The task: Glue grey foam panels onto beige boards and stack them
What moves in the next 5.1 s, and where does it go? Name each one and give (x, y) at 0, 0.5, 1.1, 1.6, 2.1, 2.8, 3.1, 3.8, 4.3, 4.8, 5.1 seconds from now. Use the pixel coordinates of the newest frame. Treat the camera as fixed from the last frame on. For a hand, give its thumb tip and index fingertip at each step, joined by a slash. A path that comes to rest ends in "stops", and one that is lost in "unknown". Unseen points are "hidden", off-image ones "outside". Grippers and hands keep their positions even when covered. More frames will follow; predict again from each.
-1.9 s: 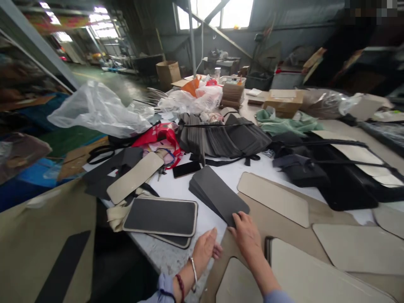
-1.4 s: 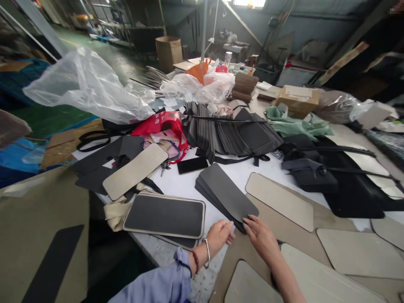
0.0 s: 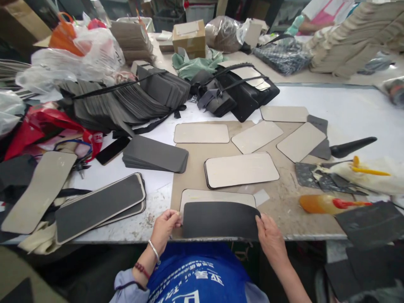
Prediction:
grey foam panel: (221, 220) (221, 213) (217, 209) (219, 210) (220, 208) (219, 208) (218, 210) (227, 212) (218, 212) stops
left hand: (182, 212)/(179, 216) (183, 202)/(182, 208) (185, 199)/(184, 204) (185, 199)/(184, 204) (185, 200)/(182, 203) (204, 204)/(201, 191) (206, 206)/(203, 191) (204, 203)/(197, 187) (162, 178)/(161, 172) (165, 171)/(167, 170) (154, 153)/(159, 158)
right hand: (256, 218)/(254, 220) (254, 211)/(256, 212) (250, 205)/(255, 214) (250, 204)/(256, 214) (250, 204)/(255, 213) (250, 204)/(256, 212) (225, 208)/(230, 197) (245, 208)/(251, 192) (175, 171)/(174, 165) (171, 163)/(172, 166) (168, 170)/(168, 169)

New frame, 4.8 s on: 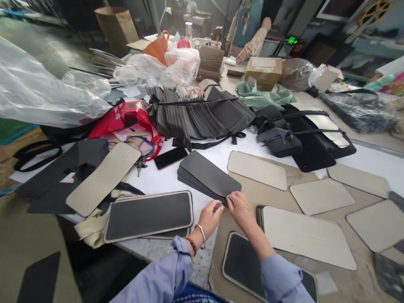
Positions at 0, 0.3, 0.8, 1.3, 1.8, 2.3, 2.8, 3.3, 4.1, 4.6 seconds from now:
grey foam panel: (211, 174) (213, 179) (278, 237) (298, 233) (288, 232) (285, 231) (286, 230) (276, 227) (269, 229) (272, 227)
beige board: (306, 236) (306, 236) (306, 236) (306, 236) (306, 236) (306, 236) (306, 236) (306, 236) (306, 236) (294, 233)
left hand: (224, 207)/(224, 205) (227, 189)/(226, 193) (268, 230)/(258, 219) (281, 230)/(278, 240) (276, 229)/(273, 237) (276, 229)/(274, 236) (274, 228)/(271, 236) (273, 228)/(267, 232) (290, 232)/(290, 215) (292, 233)/(291, 216)
right hand: (229, 198)/(227, 200) (234, 212)/(232, 208) (347, 271)/(333, 269) (360, 251)/(358, 259) (345, 245)/(351, 257) (341, 244)/(348, 256) (339, 243)/(345, 255) (340, 243)/(344, 254) (309, 228)/(315, 215) (365, 273)/(357, 278)

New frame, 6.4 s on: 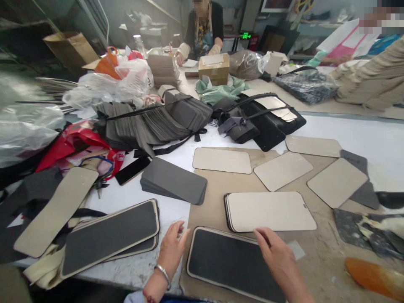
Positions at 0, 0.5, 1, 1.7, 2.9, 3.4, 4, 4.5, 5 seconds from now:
grey foam panel: (175, 179) (173, 178) (168, 178) (193, 171) (223, 161) (220, 162) (223, 162) (222, 161) (219, 163)
left hand: (187, 228)/(185, 223) (180, 199)/(183, 188) (181, 200)/(181, 188) (161, 162)/(161, 169) (195, 156)/(196, 158) (195, 156)/(196, 159) (192, 155)/(193, 154) (218, 164)/(219, 155) (215, 164)/(218, 156)
right hand: (256, 235)/(255, 235) (197, 188)/(202, 180) (191, 187)/(193, 183) (227, 170)/(227, 174) (246, 161)/(249, 166) (245, 160)/(249, 166) (246, 160)/(250, 166) (245, 158)/(253, 157) (242, 158)/(248, 153)

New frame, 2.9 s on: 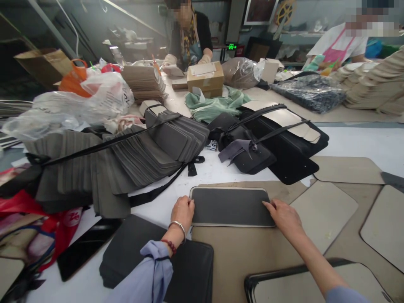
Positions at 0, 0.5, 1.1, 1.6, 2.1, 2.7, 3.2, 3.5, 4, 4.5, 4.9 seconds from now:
grey foam panel: (231, 206) (228, 207) (232, 207) (229, 206) (227, 207) (228, 208) outside hidden hidden hidden hidden
beige board: (231, 207) (231, 207) (231, 207) (231, 207) (231, 207) (228, 207) outside hidden hidden hidden hidden
beige board: (322, 215) (322, 215) (322, 215) (322, 215) (322, 215) (322, 215) (322, 215) (322, 215) (318, 221) (321, 218) (346, 235)
left hand: (191, 201)/(192, 205) (191, 202)/(191, 206) (186, 201)/(187, 199) (225, 213)/(225, 197) (221, 212)/(224, 198) (192, 199)/(189, 202) outside outside (300, 237)/(298, 236) (301, 223)/(306, 226) (300, 254)/(297, 255)
right hand: (264, 202)/(269, 210) (262, 201)/(269, 210) (263, 202)/(270, 209) (262, 200)/(273, 197) (257, 198)/(264, 188) (266, 201)/(274, 209) outside outside (353, 206)/(349, 202) (352, 206)/(354, 207) outside

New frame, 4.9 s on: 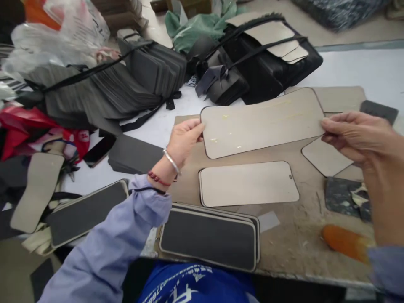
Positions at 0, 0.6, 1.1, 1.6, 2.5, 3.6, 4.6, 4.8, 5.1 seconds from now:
beige board: (262, 125) (189, 256) (153, 253) (144, 238) (183, 242) stops
grey foam panel: (139, 155) (139, 155) (139, 155) (139, 155) (139, 155) (119, 150) (147, 300) (189, 249) (202, 237)
left hand: (211, 125)/(211, 128) (159, 226)/(163, 228) (144, 202)/(153, 198) (132, 216)/(136, 202) (146, 200)/(149, 191) (119, 165)/(129, 159) (118, 238)/(130, 233) (142, 235)/(139, 241) (163, 227)/(158, 234)
right hand: (318, 120)/(323, 125) (255, 278)/(258, 276) (221, 225)/(227, 227) (213, 244)/(221, 236) (254, 257)/(255, 249) unknown

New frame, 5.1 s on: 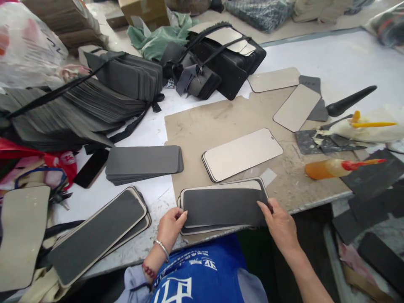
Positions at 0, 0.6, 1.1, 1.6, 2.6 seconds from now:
right hand: (261, 203)/(263, 206) (253, 193)/(260, 196) (251, 190)/(258, 197) stops

